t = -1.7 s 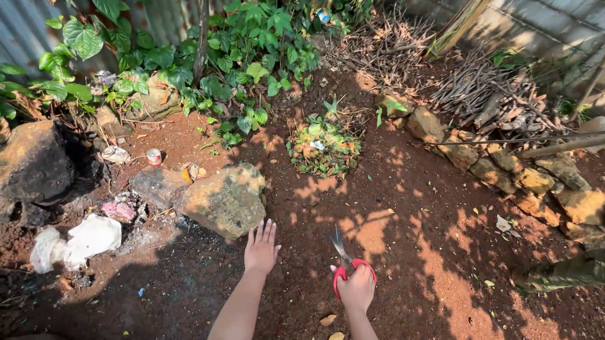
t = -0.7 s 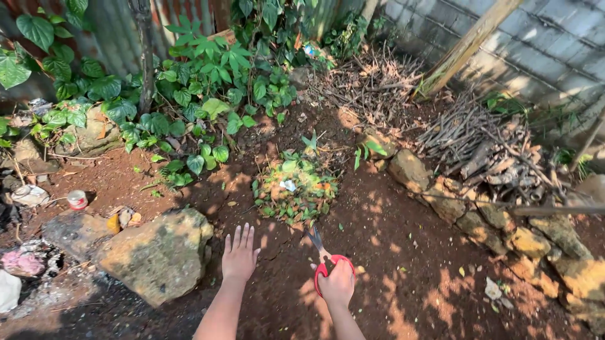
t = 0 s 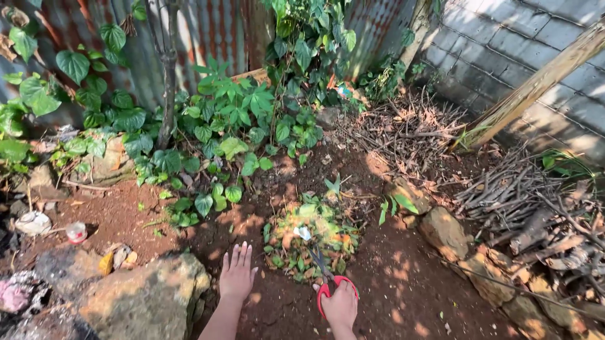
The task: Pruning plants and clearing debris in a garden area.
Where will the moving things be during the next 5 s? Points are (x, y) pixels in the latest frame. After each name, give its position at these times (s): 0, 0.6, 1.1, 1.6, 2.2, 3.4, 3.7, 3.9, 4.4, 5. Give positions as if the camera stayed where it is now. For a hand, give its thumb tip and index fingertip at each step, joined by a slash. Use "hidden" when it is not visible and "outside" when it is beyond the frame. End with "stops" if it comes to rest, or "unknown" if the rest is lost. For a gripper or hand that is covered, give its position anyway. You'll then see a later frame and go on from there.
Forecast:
red-handled scissors: (330, 280) (311, 221) (304, 181) (295, 174) (282, 172) (252, 174) (247, 178) (242, 173) (247, 168) (209, 141)
left hand: (256, 269)/(248, 246) (251, 216)/(243, 198) (247, 186)/(236, 170) (245, 186)/(231, 173) (228, 177)/(214, 167) (190, 206)/(181, 199) (190, 197)/(178, 188) (186, 178)/(170, 170) (190, 180)/(180, 175) (178, 180)/(177, 174)
right hand: (320, 288)/(341, 281) (301, 223)/(321, 221) (300, 183)/(311, 180) (289, 179)/(301, 172) (277, 176)/(289, 174) (247, 179)/(260, 178) (243, 182)/(251, 182) (242, 179)/(252, 181) (242, 172)/(252, 170) (212, 146)/(218, 139)

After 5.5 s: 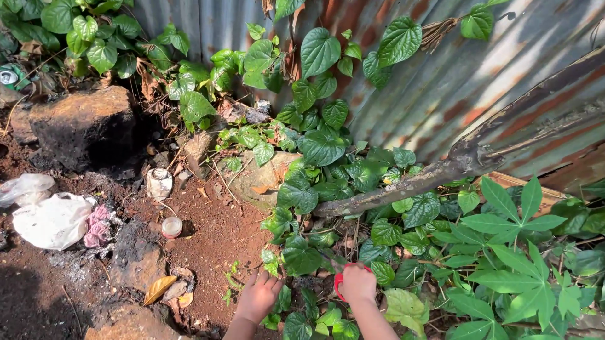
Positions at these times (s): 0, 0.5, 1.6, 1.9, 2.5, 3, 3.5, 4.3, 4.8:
red-handled scissors: (343, 268) (306, 277) (340, 257) (333, 262) (334, 262) (320, 278) (340, 269) (331, 255) (326, 255)
green heart-shaped leaf cuttings: (302, 255) (302, 255) (302, 255) (301, 262) (304, 257) (298, 265) (288, 289) (285, 301) (283, 302)
left hand: (275, 289)/(282, 280) (276, 278)/(281, 268) (301, 271)/(310, 251) (293, 282)/(304, 260) (292, 290)/(301, 275) (284, 270)/(297, 250) (280, 285)/(284, 278) (272, 299)/(277, 287) (268, 300)/(272, 290)
right hand: (346, 281)/(354, 278) (311, 294)/(321, 290) (347, 263)/(350, 248) (339, 264)/(345, 256) (340, 264)/(345, 255) (319, 291)/(331, 270) (340, 279)/(351, 266) (340, 262)/(341, 252) (334, 259)/(337, 254)

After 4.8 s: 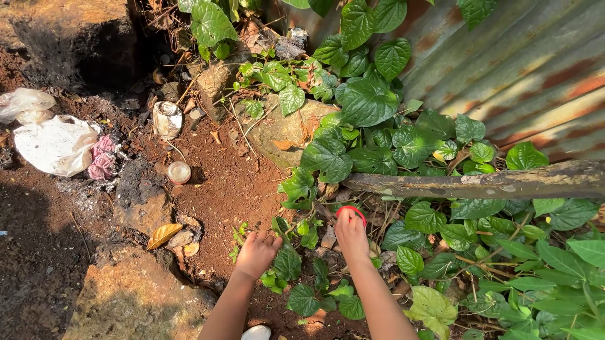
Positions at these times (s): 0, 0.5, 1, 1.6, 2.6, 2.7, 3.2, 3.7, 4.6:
red-handled scissors: (340, 216) (332, 226) (332, 242) (341, 274) outside outside (311, 333) (300, 312) (309, 295)
green heart-shaped leaf cuttings: (286, 258) (283, 260) (279, 255) (263, 266) outside outside (249, 333) (246, 320) (262, 291)
left hand: (271, 249)/(276, 239) (265, 248)/(270, 239) (258, 246)/(261, 240) (246, 267)/(251, 254) outside/(244, 339) outside/(244, 336) (227, 331)/(237, 315) (233, 317)/(240, 308) (256, 293)/(258, 287)
right hand: (348, 222)/(353, 218) (343, 232)/(346, 233) (329, 251)/(345, 246) (328, 278)/(353, 283) outside outside (293, 339)/(310, 326) (286, 302)/(305, 313) (295, 281)/(302, 298)

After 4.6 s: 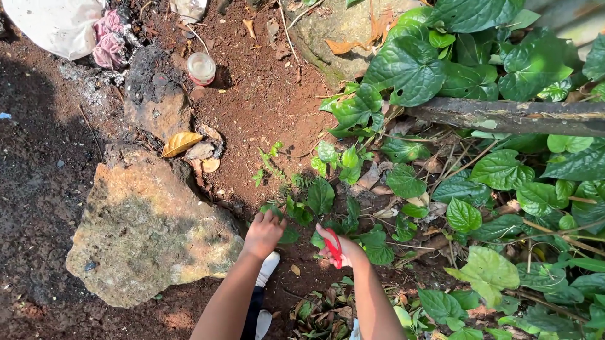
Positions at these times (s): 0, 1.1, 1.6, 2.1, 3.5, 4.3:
red-handled scissors: (331, 242) (318, 240) (300, 258) (304, 235) (327, 291) (339, 316)
green heart-shaped leaf cuttings: (283, 229) (292, 225) (275, 238) (264, 239) (270, 270) (251, 301)
left hand: (276, 230)/(279, 225) (283, 226)/(282, 221) (263, 242)/(264, 234) (255, 250)/(257, 242) (257, 258)/(252, 254) (247, 282)/(246, 272)
right hand: (319, 225)/(321, 243) (310, 224)/(313, 239) (290, 247)/(310, 265) (293, 227)/(313, 247) (308, 307)/(334, 295) (339, 339)/(354, 311)

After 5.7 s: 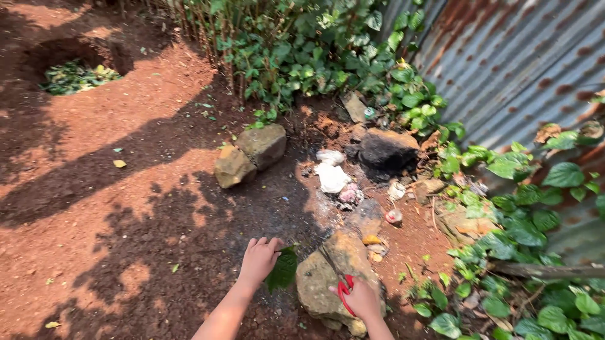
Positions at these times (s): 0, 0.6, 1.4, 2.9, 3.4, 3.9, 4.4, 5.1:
red-handled scissors: (341, 279) (270, 251) (233, 175) (80, 89) (16, 59) outside outside outside
green heart-shaped leaf cuttings: (282, 267) (213, 258) (195, 194) (48, 100) outside outside outside outside
left hand: (279, 252)/(279, 243) (211, 239)/(208, 234) (193, 179)/(194, 179) (39, 86)/(36, 86) outside outside outside outside
right hand: (330, 286)/(348, 282) (258, 266)/(278, 247) (226, 185)/(245, 183) (69, 92)/(96, 98) (5, 60)/(38, 70) outside outside outside

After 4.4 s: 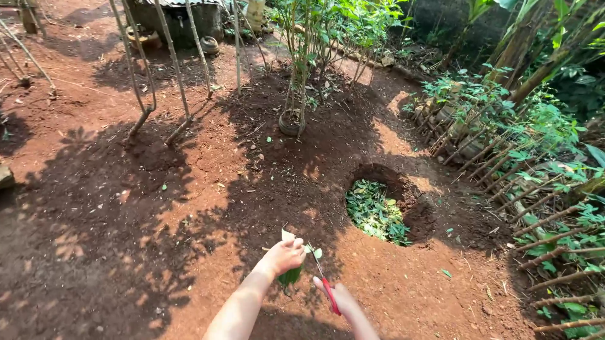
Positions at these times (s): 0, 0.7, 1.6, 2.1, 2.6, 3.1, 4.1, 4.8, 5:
red-handled scissors: (324, 281) (312, 204) (321, 168) (322, 145) (346, 148) (359, 142) (356, 138) (359, 135) (359, 133)
green heart-shaped leaf cuttings: (290, 272) (282, 197) (298, 154) (305, 139) (326, 143) (340, 131) (344, 127) (347, 124) (350, 125)
left hand: (297, 259)/(299, 255) (288, 184)/(288, 182) (306, 145)/(306, 144) (312, 133)/(313, 132) (336, 135)/(335, 135) (344, 122)/(345, 123) (350, 119)/(351, 120) stops
right hand: (314, 280)/(327, 299) (303, 201)/(315, 217) (313, 164)/(321, 177) (317, 141)/(318, 154) (342, 143)/(341, 156) (349, 136)/(357, 152) (346, 137)/(361, 144) stops

